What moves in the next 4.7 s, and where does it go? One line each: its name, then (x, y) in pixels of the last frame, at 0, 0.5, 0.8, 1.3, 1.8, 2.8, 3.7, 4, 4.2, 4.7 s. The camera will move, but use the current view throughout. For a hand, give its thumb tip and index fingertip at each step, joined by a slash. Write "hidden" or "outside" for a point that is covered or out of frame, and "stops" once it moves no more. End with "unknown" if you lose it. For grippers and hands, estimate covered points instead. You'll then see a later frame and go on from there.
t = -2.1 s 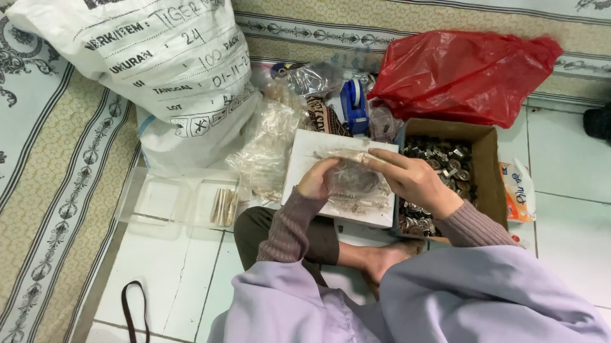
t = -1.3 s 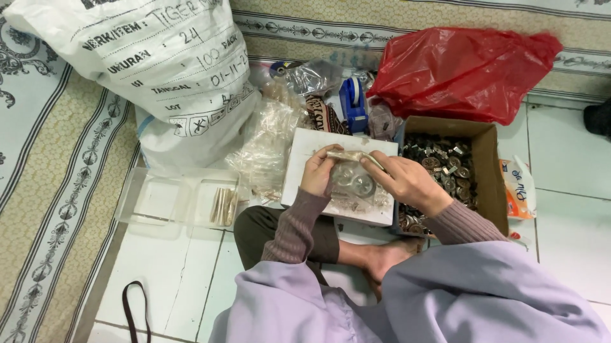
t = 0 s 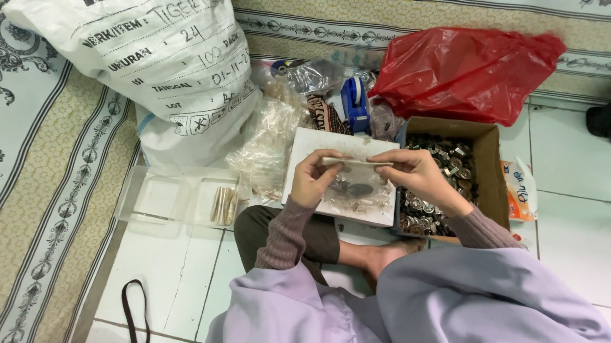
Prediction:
clear plastic packet of metal discs: (355, 173) (348, 172) (350, 172) (354, 166) (347, 166) (330, 155) (335, 162) stops
left hand: (343, 166)/(343, 155) (327, 157)/(332, 176) (321, 143)/(344, 164) (348, 163)/(354, 155) (345, 167)/(345, 153) (329, 149)/(325, 149) (335, 161)/(330, 159) stops
right hand: (382, 171)/(374, 160) (380, 165)/(366, 165) (379, 168)/(365, 167) (381, 175)/(366, 147) (367, 166)/(362, 161) (375, 128)/(378, 126) (364, 115)/(365, 120) (366, 125)/(368, 129) (365, 130)/(366, 135) (364, 131)/(365, 135)

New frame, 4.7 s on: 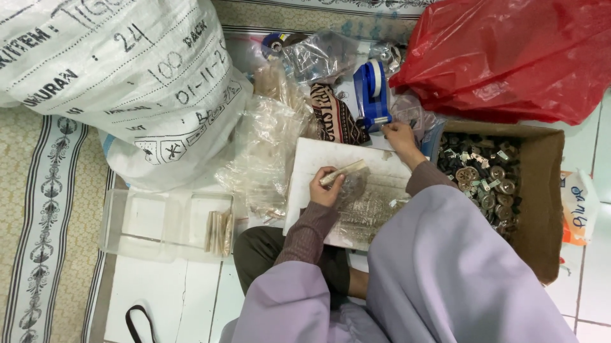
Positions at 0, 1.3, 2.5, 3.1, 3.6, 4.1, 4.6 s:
clear plastic packet of metal discs: (345, 176) (350, 176) (378, 228) (376, 253) (374, 262) (340, 251) (257, 258)
left hand: (346, 176)/(339, 172) (347, 175)/(342, 171) (379, 228)/(381, 225) (363, 255)/(375, 259) (359, 265)/(358, 290) (356, 268)/(343, 244) (250, 275)/(249, 256)
right hand: (382, 128)/(383, 131) (391, 134)/(392, 131) (390, 240)/(387, 232) (385, 262)/(384, 252) (384, 266)/(418, 244) (355, 258)/(359, 250) (269, 256)/(259, 250)

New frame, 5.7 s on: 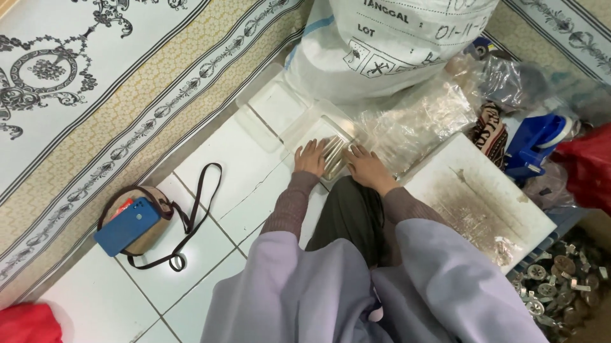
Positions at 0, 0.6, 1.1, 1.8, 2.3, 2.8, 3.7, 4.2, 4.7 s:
left hand: (321, 155)/(324, 140) (320, 159)/(320, 145) (319, 161)/(321, 145) (378, 160)/(373, 136) (467, 203)/(473, 175) (541, 290)/(560, 259) (503, 309)/(506, 296) (498, 297)/(503, 292) (542, 296)/(550, 287)
right hand: (349, 164)/(344, 151) (348, 167)/(344, 150) (350, 165)/(345, 148) (380, 177)/(387, 150) (481, 227)/(506, 201) (561, 308)/(593, 292) (521, 330)/(534, 324) (518, 321)/(527, 315) (520, 310)/(530, 303)

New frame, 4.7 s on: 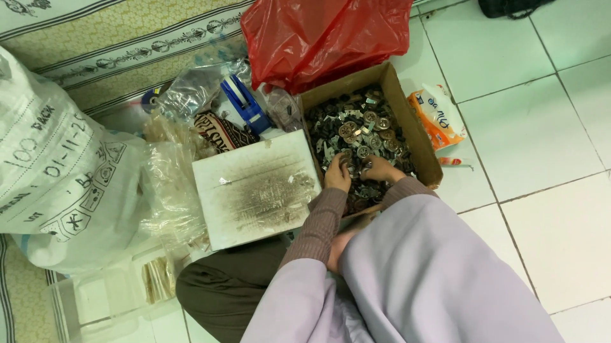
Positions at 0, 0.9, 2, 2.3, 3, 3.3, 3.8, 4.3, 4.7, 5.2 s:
round perforated metal disc: (346, 163) (344, 157) (276, 170) stops
round perforated metal disc: hidden hidden hidden hidden hidden hidden hidden (342, 165) (345, 161) (275, 165)
left hand: (344, 164)/(342, 153) (345, 160)/(339, 152) (270, 178)/(270, 173) (286, 181)/(283, 172) (281, 181)/(275, 167) (324, 163)/(324, 151) (338, 188)/(339, 176) (339, 169)/(334, 162) (340, 168)/(337, 159) (268, 174)/(266, 173)
right hand: (361, 177)/(365, 162) (354, 155)/(356, 150) (296, 177)/(278, 166) (292, 190)/(285, 171) (302, 175)/(303, 152) (351, 145)/(347, 144) (358, 189)/(355, 175) (340, 171)/(343, 167) (344, 165)/(346, 162) (297, 174)/(293, 161)

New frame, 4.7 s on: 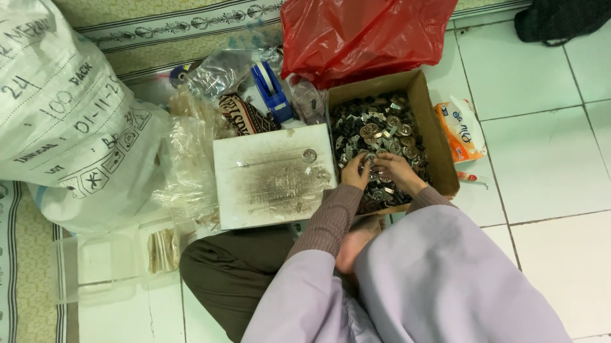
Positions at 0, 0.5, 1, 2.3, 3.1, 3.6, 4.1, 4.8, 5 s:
round perforated metal disc: (369, 158) (297, 153) (294, 156) stops
round perforated metal disc: hidden hidden hidden hidden (369, 163) (349, 138) (273, 154) (278, 152) (278, 153)
left hand: (368, 162)/(365, 154) (298, 157)/(296, 156) (302, 170)/(298, 160) (365, 171)/(363, 149) (368, 169)/(368, 157) (341, 145)/(346, 136) (272, 160)/(274, 154) (293, 166)/(288, 157) (292, 166)/(288, 158)
right hand: (373, 159)/(374, 158) (328, 160)/(325, 147) (306, 183)/(305, 159) (377, 183)/(372, 162) (368, 166)/(370, 161) (354, 145)/(351, 126) (297, 169)/(292, 147) (299, 182)/(297, 155) (298, 182)/(296, 155)

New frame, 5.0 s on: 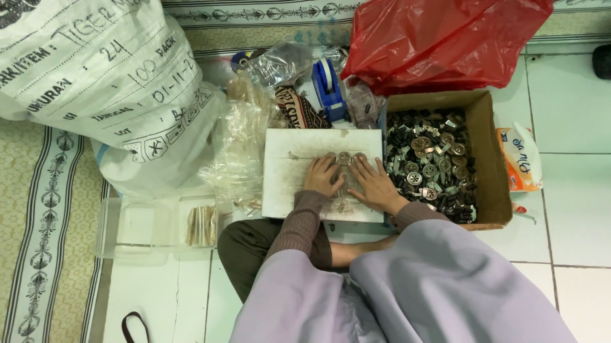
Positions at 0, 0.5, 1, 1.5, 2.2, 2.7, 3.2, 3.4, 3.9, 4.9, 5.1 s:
round perforated metal disc: hidden hidden hidden hidden (392, 162) (354, 168) stops
round perforated metal disc: hidden hidden hidden hidden hidden hidden hidden hidden hidden (417, 174) (401, 164)
left hand: (343, 173)/(339, 164) (368, 166)/(367, 157) (408, 204)/(411, 184) (404, 206)/(403, 193) (389, 168)/(392, 162) (348, 176)/(345, 157) (351, 176)/(347, 162) (350, 175)/(347, 160) (413, 181)/(419, 161) (416, 170)/(413, 168) (400, 161)/(397, 159)
right hand: (346, 190)/(347, 163) (405, 179)/(409, 155) (422, 210)/(423, 182) (428, 206)/(423, 197) (402, 166)/(399, 161) (360, 168)/(357, 167) (362, 182)/(354, 172) (365, 178)/(359, 164) (422, 194)/(423, 170) (424, 171)/(420, 167) (408, 160)/(405, 157)

